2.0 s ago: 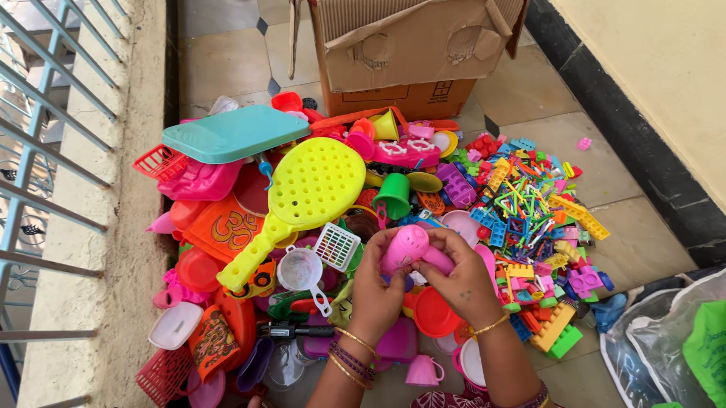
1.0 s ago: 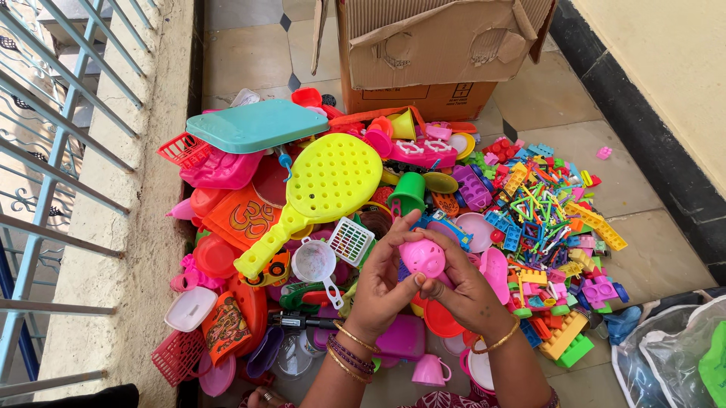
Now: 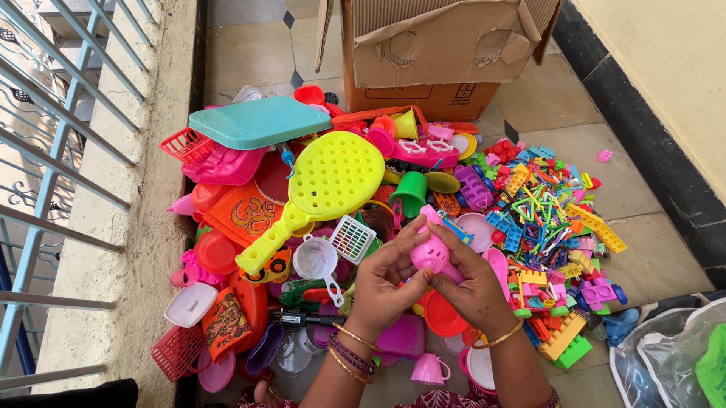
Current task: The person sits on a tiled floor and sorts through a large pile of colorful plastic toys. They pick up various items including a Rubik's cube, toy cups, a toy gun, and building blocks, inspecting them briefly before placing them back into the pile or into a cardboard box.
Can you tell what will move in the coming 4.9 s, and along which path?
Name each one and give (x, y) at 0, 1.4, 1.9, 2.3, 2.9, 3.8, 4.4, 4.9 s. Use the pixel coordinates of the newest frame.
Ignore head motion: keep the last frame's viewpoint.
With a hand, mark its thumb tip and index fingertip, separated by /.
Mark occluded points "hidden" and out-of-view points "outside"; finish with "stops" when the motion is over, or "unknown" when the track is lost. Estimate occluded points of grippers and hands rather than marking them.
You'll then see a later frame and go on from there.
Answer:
pink toy hair dryer: (431, 252) (433, 251) (436, 261) (435, 264) (433, 265) (432, 269) (429, 265) (423, 243)
left hand: (425, 274)/(427, 233) (430, 289)/(435, 256) (437, 294)/(437, 235) (432, 296)/(435, 241) (436, 297)/(433, 237) (433, 305)/(435, 250) (427, 300)/(427, 243) (435, 269)/(415, 232)
right hand: (424, 278)/(432, 226) (435, 294)/(438, 231) (434, 301)/(441, 242) (435, 297)/(440, 245) (436, 298)/(439, 245) (438, 304)/(440, 256) (440, 302)/(434, 245) (410, 272)/(428, 224)

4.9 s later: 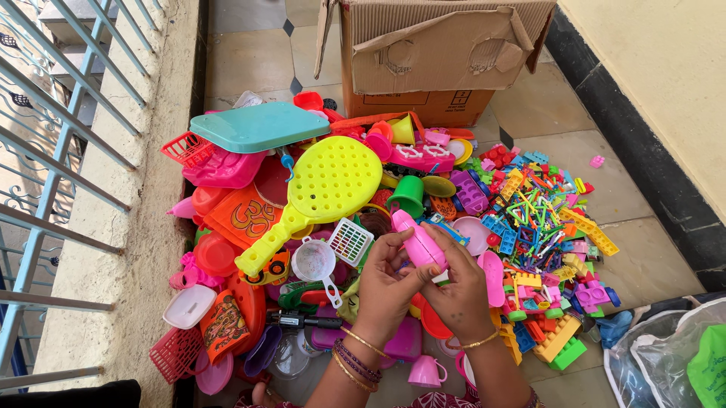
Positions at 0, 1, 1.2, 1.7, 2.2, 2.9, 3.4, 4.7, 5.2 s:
pink toy hair dryer: (421, 244) (411, 227) (428, 117) hidden hidden hidden hidden hidden hidden
pink toy mixer base with round hole: (491, 278) (491, 278) (491, 278) (491, 278) (482, 287) (483, 280) (490, 277) (446, 228) (435, 252)
white round toy lid: (470, 369) (470, 369) (470, 369) (470, 369) (470, 369) (470, 369) (496, 365) (431, 275) (432, 278)
red-orange toy frying pan: (436, 320) (436, 320) (436, 320) (436, 320) (436, 320) (474, 322) (411, 305) stops
hot pink toy pot: (482, 372) (482, 372) (482, 372) (482, 372) (482, 372) (482, 372) (502, 377) (482, 358) (482, 358)
left hand: (433, 269)/(414, 233) (421, 256)/(398, 214) (397, 236)/(389, 220) (377, 233)/(373, 224) (440, 318)/(439, 274) (469, 321)/(474, 306) (475, 386)/(490, 372) (429, 270)/(421, 250) (421, 254)/(403, 222)
right hand: (409, 272)/(426, 225) (405, 245)/(421, 221) (422, 127)/(428, 119) (416, 182)/(418, 178) (474, 280)/(483, 258) (466, 283)/(470, 280) (482, 274)/(486, 272) (476, 247)/(470, 232) (478, 241)/(456, 237)

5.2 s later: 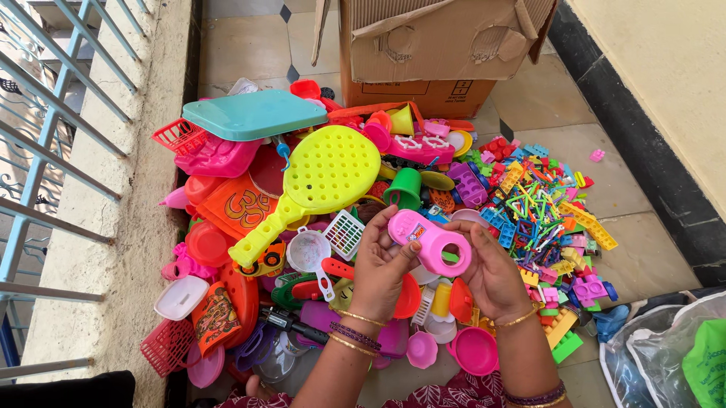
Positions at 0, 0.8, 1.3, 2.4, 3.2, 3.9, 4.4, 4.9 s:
pink toy mixer base with round hole: (430, 241) (446, 233) (451, 234) outside hidden hidden hidden hidden
purple plastic mesh basket: hidden hidden hidden hidden (393, 246) (417, 217) (428, 233) (463, 213)
left hand: (415, 243)/(398, 211) (404, 236)/(405, 219) (415, 244)/(411, 232) (369, 227)/(362, 220) (394, 260)/(383, 240) (401, 235)/(394, 205) (410, 242)/(401, 210) (416, 243)/(398, 232)
right hand: (474, 231)/(451, 227) (450, 261)/(461, 207) (452, 261)/(465, 211) (431, 29)/outside (434, 277)/(445, 243) (449, 253)/(454, 228) (453, 241)/(449, 235) (481, 225)/(485, 222)

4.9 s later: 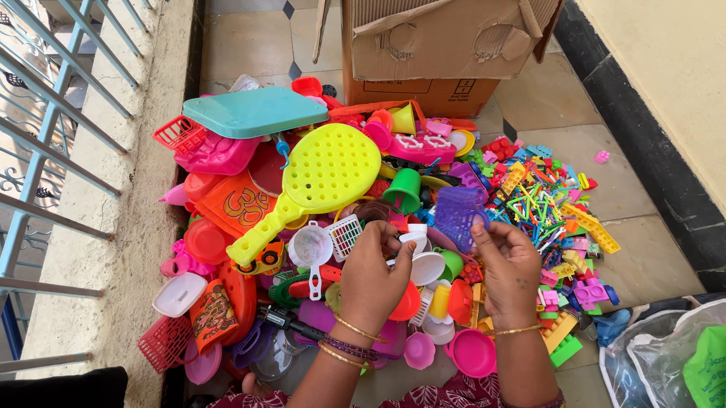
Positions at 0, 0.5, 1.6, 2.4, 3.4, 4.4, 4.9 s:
purple plastic mesh basket: (459, 216) (434, 214) (222, 174) (156, 176) (421, 217) (407, 211) (435, 222)
left hand: (411, 247)/(393, 236) (431, 252)/(420, 236) (231, 209)/(222, 214) (165, 206)/(155, 209) (416, 251)/(405, 231) (422, 253)/(409, 235) (408, 246)/(395, 221)
right hand: (478, 229)/(482, 226) (429, 254)/(439, 242) (319, 328)/(317, 312) (247, 336)/(236, 314) (438, 253)/(458, 234) (436, 253)/(436, 240) (449, 244)/(494, 204)

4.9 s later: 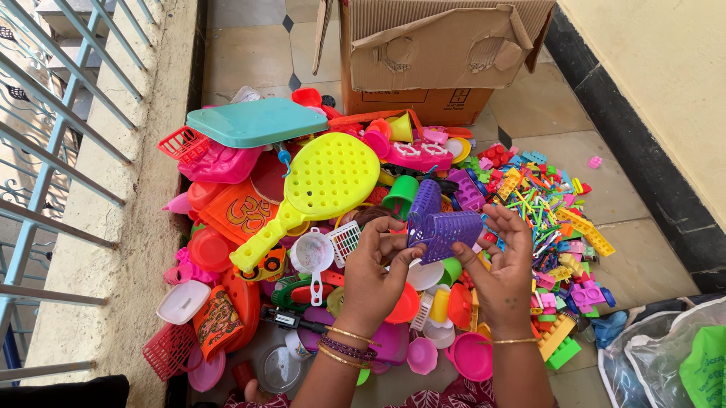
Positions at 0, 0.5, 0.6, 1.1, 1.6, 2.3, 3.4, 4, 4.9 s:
purple plastic mesh basket: (440, 226) (456, 253) (453, 253) (450, 251) (453, 255) (445, 255) (452, 245) (446, 245) (431, 253)
left hand: (414, 249)/(401, 224) (419, 256)/(427, 235) (418, 256)/(423, 236) (425, 260)/(422, 228) (426, 258)/(418, 250) (416, 248)/(410, 251) (442, 264)/(419, 227) (414, 238)/(417, 225) (427, 255)/(383, 246)
right hand: (454, 247)/(496, 208) (452, 274)/(472, 211) (448, 273)/(460, 221) (449, 270)/(463, 222) (446, 275)/(464, 223) (432, 275)/(454, 227) (465, 252)/(470, 209) (475, 241)/(450, 225) (470, 250)/(439, 226)

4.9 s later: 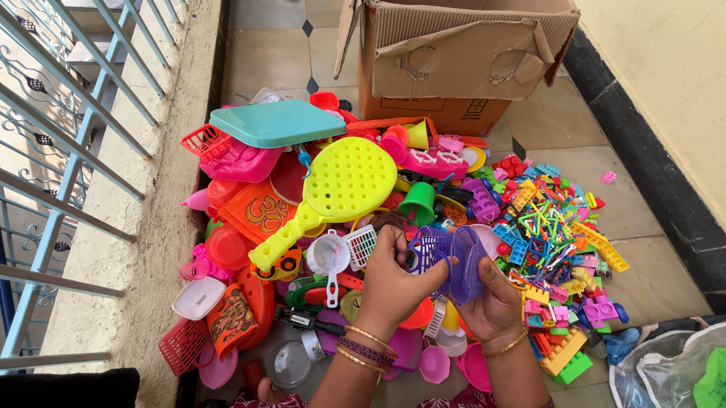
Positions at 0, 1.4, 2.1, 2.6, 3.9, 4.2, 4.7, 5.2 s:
purple plastic mesh basket: (449, 261) outside hidden hidden hidden hidden hidden hidden
white round toy lid: hidden (425, 281) (438, 278) (453, 256) (424, 244) (428, 242) (433, 273) (433, 267)
light green toy cup: hidden (448, 277) hidden hidden (468, 264) (486, 247) (456, 271) (470, 257)
left hand: (447, 262)/(403, 251) (381, 221)/(380, 212) (407, 235)/(404, 226) (424, 248)/(420, 239) (419, 254)/(406, 218) (415, 248)/(405, 217) (431, 246)/(438, 232) (410, 235)/(447, 240)
right hand: (489, 259)/(456, 233) (461, 106)/(464, 88) (448, 278)/(451, 269) (451, 284)/(463, 253) (443, 295)/(474, 260) (463, 276)/(489, 245) (440, 293)/(461, 266) (454, 283)/(482, 240)

